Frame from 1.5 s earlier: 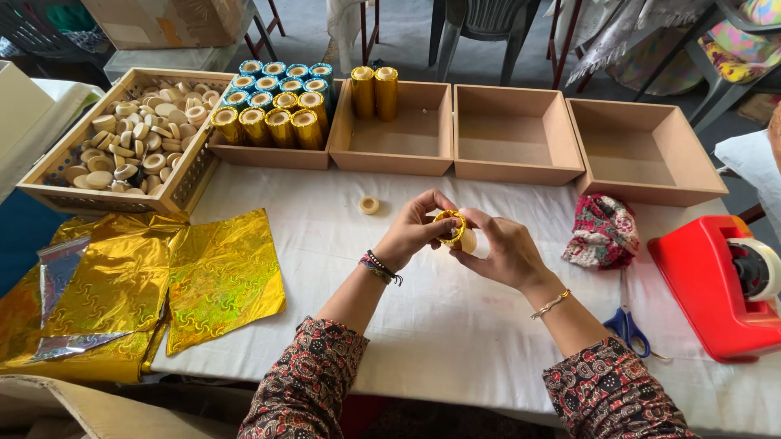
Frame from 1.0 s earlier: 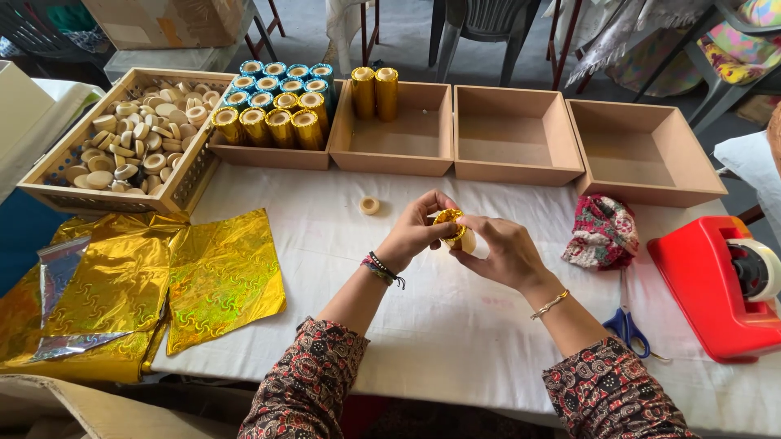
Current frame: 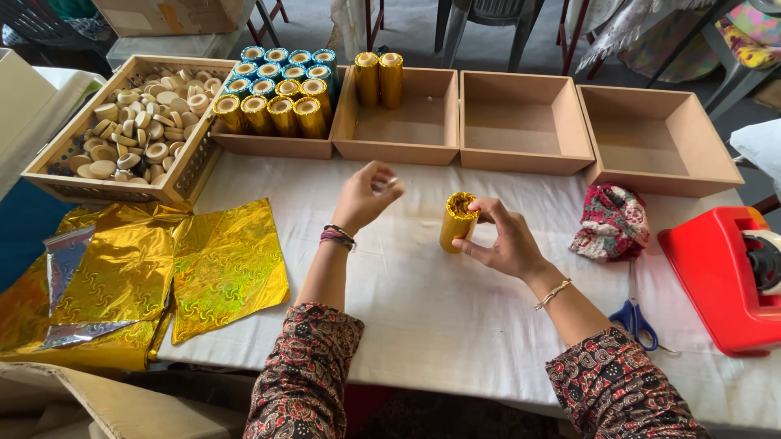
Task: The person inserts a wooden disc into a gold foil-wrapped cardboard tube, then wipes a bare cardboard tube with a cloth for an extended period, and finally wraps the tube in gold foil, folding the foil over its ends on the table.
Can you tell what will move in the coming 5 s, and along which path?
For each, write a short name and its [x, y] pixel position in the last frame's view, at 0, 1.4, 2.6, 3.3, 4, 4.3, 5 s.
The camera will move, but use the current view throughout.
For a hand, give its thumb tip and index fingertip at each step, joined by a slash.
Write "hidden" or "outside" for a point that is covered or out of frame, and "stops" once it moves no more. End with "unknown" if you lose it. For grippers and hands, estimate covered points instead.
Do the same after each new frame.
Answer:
gold foil-wrapped tube: [458, 222] [458, 228] [461, 228] [459, 228] [459, 225] [456, 238] [444, 107]
round wooden disc: [382, 183] [462, 209] [472, 210] [468, 212] [466, 209] [461, 214] [450, 83]
square gold foil sheet: [228, 268] [228, 268] [228, 268] [228, 268] [228, 268] [228, 268] [291, 223]
left hand: [395, 193]/[384, 179] [459, 210]/[452, 185] [457, 209]/[471, 209] [465, 214]/[471, 210] [453, 252]/[455, 197] [446, 260]/[462, 207] [397, 238]/[383, 190]
right hand: [455, 242]/[472, 208] [458, 248]/[467, 194] [459, 249]/[467, 189] [457, 249]/[464, 195] [472, 244]/[475, 179] [471, 251]/[463, 180] [444, 115]/[451, 65]

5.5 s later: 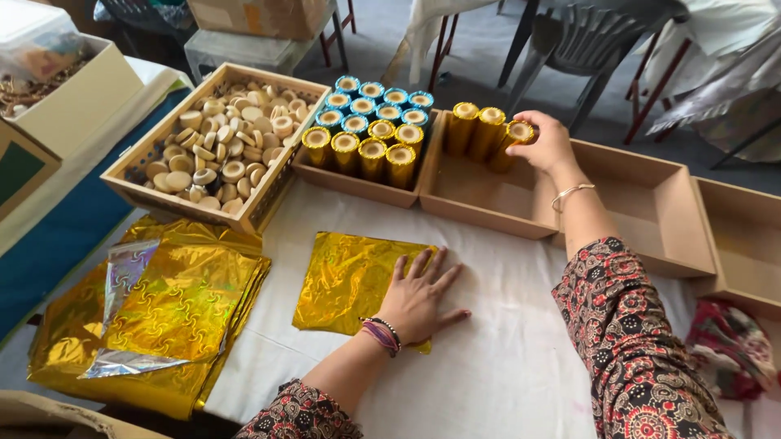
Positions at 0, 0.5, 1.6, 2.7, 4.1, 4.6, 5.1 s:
gold foil-wrapped tube: [511, 145] [502, 140] [528, 166] stops
round wooden disc: [521, 129] [510, 121] [539, 147] stops
square gold foil sheet: [364, 288] [362, 289] [379, 312] [166, 330] stops
red patterned cloth: [732, 349] [732, 349] [732, 349] [727, 341] [674, 308] [615, 361] [634, 376]
bare cardboard tube: hidden hidden hidden hidden outside [523, 310] [521, 280]
left hand: [467, 314]/[455, 263] [465, 313]/[453, 262] [352, 283]/[319, 262] unknown
right hand: [508, 150]/[515, 120] [498, 141]/[507, 111] [642, 348]/[648, 332] [656, 338]/[693, 307] [664, 325]/[678, 306] [606, 381]/[609, 329] outside

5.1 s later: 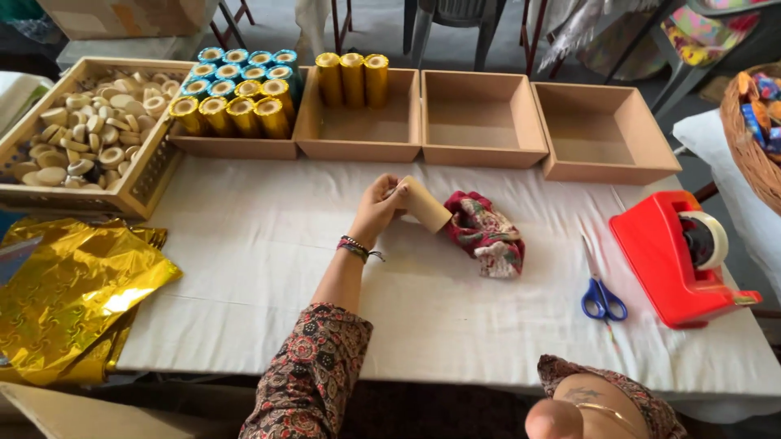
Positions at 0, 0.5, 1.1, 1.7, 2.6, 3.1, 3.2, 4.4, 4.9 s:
red patterned cloth: [484, 232] [484, 232] [429, 207] [444, 221] [464, 215] [465, 214] [462, 213] [449, 213] [461, 216]
bare cardboard tube: [423, 204] [427, 207] [419, 209] [427, 216] [445, 217] [446, 216] [443, 213] [432, 210] [441, 215]
left hand: [405, 184]/[406, 185] [407, 177]/[409, 181] [419, 184]/[419, 195] [408, 180]/[425, 194] [435, 187]/[441, 193] [434, 189]/[443, 190] [433, 188]/[442, 189] [429, 188]/[435, 191] [425, 185]/[431, 193]
right hand: [547, 408]/[543, 338] [474, 250]/[490, 199] [432, 240]/[439, 193] [419, 251]/[428, 196] [438, 234]/[441, 192] [436, 237]/[449, 184] [433, 237]/[444, 187] [428, 246]/[442, 186] [432, 243]/[439, 191]

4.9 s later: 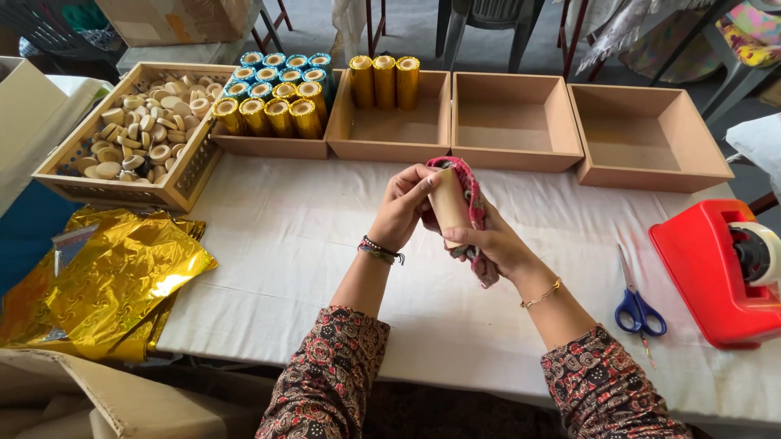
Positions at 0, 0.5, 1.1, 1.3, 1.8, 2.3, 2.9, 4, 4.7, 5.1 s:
red patterned cloth: [471, 207] [454, 206] [467, 208] [458, 210] [458, 203] [469, 204] [461, 207] [479, 207] [459, 209] [462, 209]
right hand: [442, 238]/[448, 182] [437, 241]/[451, 179] [441, 239]/[451, 180] [441, 242]/[451, 187] [444, 237]/[452, 176] [442, 241]/[452, 173] [443, 240]/[453, 178] [449, 235]/[457, 181] [445, 242]/[459, 170] [444, 244]/[459, 177]

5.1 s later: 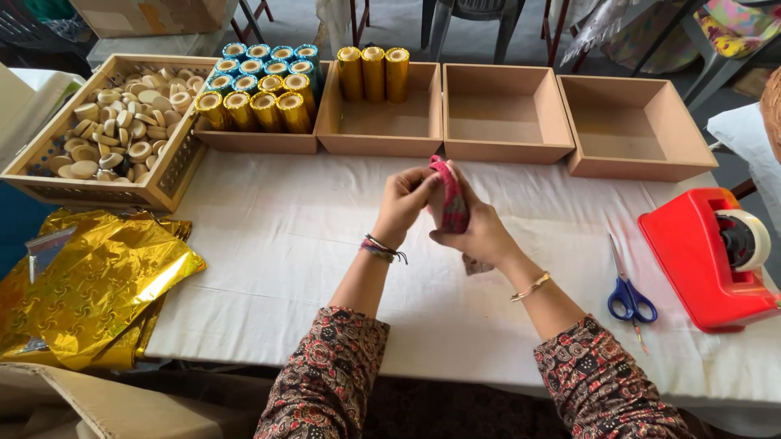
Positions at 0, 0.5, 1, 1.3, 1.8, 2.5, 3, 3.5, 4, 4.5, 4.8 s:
red patterned cloth: [453, 204] [471, 204] [460, 201] [461, 204] [453, 197] [467, 203] [447, 199] [450, 201] [463, 202] [468, 203] [462, 199]
bare cardboard tube: [436, 204] [452, 206] [445, 204] [441, 202] [442, 203] [444, 205] [438, 202] [433, 200] [441, 203] [447, 202] [441, 198]

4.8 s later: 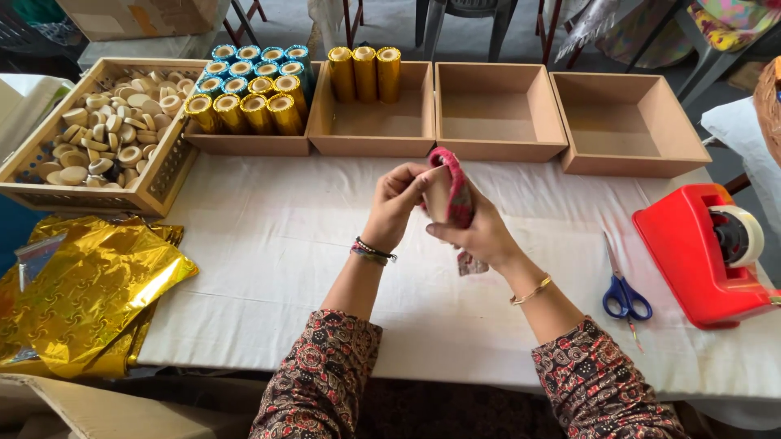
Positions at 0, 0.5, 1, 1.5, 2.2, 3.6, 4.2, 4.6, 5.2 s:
red patterned cloth: [459, 201] [463, 203] [456, 202] [452, 201] [461, 205] [455, 226] [460, 194] [485, 197] [488, 202]
bare cardboard tube: [438, 200] [441, 205] [436, 204] [434, 203] [440, 205] [436, 185] [439, 219] [452, 184] [449, 183]
left hand: [429, 177]/[436, 178] [424, 177]/[433, 180] [422, 177]/[433, 179] [428, 182]/[435, 181] [424, 178]/[435, 181] [443, 180]/[431, 165] [442, 185]/[440, 160] [447, 193]/[441, 177] [437, 182]/[429, 168]
right hand: [432, 231]/[443, 173] [433, 228]/[441, 180] [426, 235]/[435, 176] [430, 233]/[434, 183] [434, 234]/[440, 176] [456, 190]/[436, 198] [455, 183]/[452, 185] [484, 172]/[478, 178] [473, 176]/[472, 177]

